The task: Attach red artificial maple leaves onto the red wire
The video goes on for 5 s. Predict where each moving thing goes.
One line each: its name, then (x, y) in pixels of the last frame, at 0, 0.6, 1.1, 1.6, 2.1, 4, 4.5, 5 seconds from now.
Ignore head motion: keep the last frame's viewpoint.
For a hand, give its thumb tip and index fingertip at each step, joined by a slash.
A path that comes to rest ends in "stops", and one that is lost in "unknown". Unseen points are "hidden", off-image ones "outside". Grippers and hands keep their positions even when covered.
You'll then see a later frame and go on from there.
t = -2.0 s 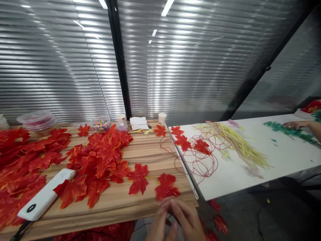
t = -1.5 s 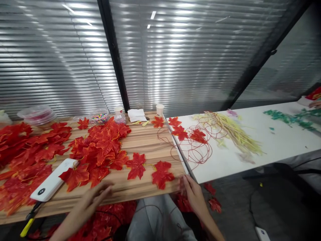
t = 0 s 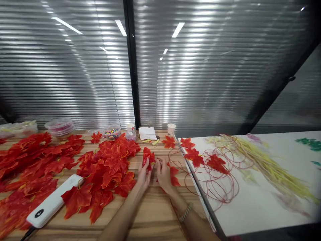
thin red wire: (177, 221) (168, 201) (166, 202) (166, 202) (166, 202) (164, 201) (163, 200) (161, 199)
left hand: (148, 161)/(147, 159) (151, 160)/(153, 157) (148, 158)/(153, 160) (142, 157)/(151, 159) (146, 157)/(152, 160) (148, 158)/(152, 163) stops
right hand: (159, 163)/(156, 161) (159, 163)/(157, 163) (159, 162)/(157, 163) (159, 163)/(156, 163) (157, 164)/(154, 163) (155, 165)/(152, 164) stops

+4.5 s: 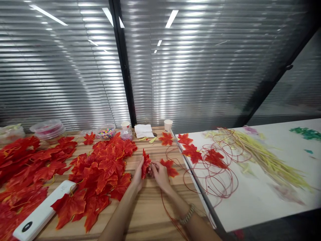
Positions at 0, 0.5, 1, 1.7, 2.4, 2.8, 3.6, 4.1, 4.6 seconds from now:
thin red wire: (162, 199) (160, 199) (156, 199) (155, 199) (155, 200) (154, 200) stops
right hand: (152, 164)/(149, 163) (152, 165)/(148, 165) (152, 166)/(149, 167) (152, 166)/(149, 169) stops

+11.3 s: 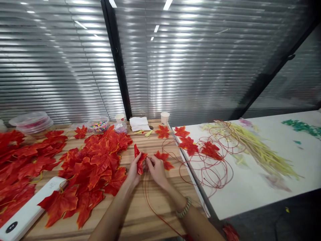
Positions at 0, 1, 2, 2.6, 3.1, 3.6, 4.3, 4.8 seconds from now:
thin red wire: (146, 195) (149, 192) (147, 188) (148, 182) (147, 182) (143, 182) (145, 192) (145, 194)
left hand: (142, 153)/(144, 153) (146, 154)/(149, 159) (135, 152)/(147, 162) (145, 154)/(150, 155) (144, 153)/(149, 159) (137, 151)/(140, 161) (137, 153)/(146, 153) (147, 157)/(145, 153)
right hand: (148, 159)/(144, 160) (152, 155)/(149, 156) (153, 155)/(150, 156) (152, 155)/(149, 157) (153, 154)/(150, 156) (146, 161)/(142, 163) (146, 161)/(142, 161) (147, 165)/(143, 167)

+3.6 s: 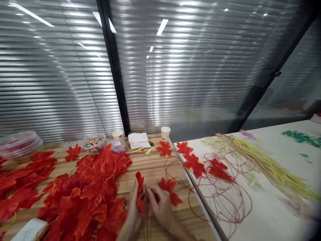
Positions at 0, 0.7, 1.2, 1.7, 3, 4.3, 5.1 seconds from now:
red artificial maple leaf: (140, 191) (144, 186) (147, 187) (144, 189) (148, 185) (149, 181) (146, 188)
thin red wire: (147, 223) (150, 240) outside outside outside (158, 238) outside
left hand: (138, 179)/(143, 191) (138, 181)/(149, 179) (151, 187)/(149, 180) (151, 189)/(150, 185) (152, 194)/(150, 193) (155, 187)/(156, 187) (148, 184)/(149, 193)
right hand: (150, 191)/(145, 194) (149, 192)/(145, 192) (151, 197)/(147, 200) (154, 191)/(151, 188) (158, 186)/(155, 186) (158, 186)/(154, 183) (154, 192)/(148, 186)

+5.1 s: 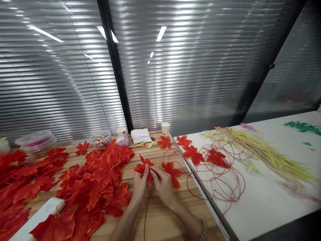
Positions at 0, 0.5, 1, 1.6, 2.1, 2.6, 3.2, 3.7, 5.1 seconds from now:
red artificial maple leaf: (145, 169) (148, 164) (146, 166) (146, 166) (143, 166) (137, 167) (133, 164) (144, 169) (125, 166)
red artificial maple leaf: (172, 173) (172, 173) (172, 173) (172, 173) (172, 173) (159, 147) (155, 188) (179, 168) (157, 152)
thin red wire: (146, 212) (148, 237) (148, 237) outside (161, 218) (168, 212) (137, 221) (139, 223) (140, 223)
left hand: (147, 166)/(149, 175) (149, 166)/(149, 166) (146, 166)/(146, 165) (144, 165)/(144, 165) (145, 166)/(141, 164) (137, 163)/(140, 160) (138, 163)/(139, 170) (144, 165)/(147, 165) (125, 163)/(128, 165)
right hand: (153, 172)/(147, 168) (155, 170)/(151, 166) (150, 174)/(151, 175) (151, 220)/(159, 223) (152, 175)/(151, 172) (154, 171)/(152, 163) (147, 181)/(145, 180) (164, 160)/(156, 160) (141, 187)/(141, 186)

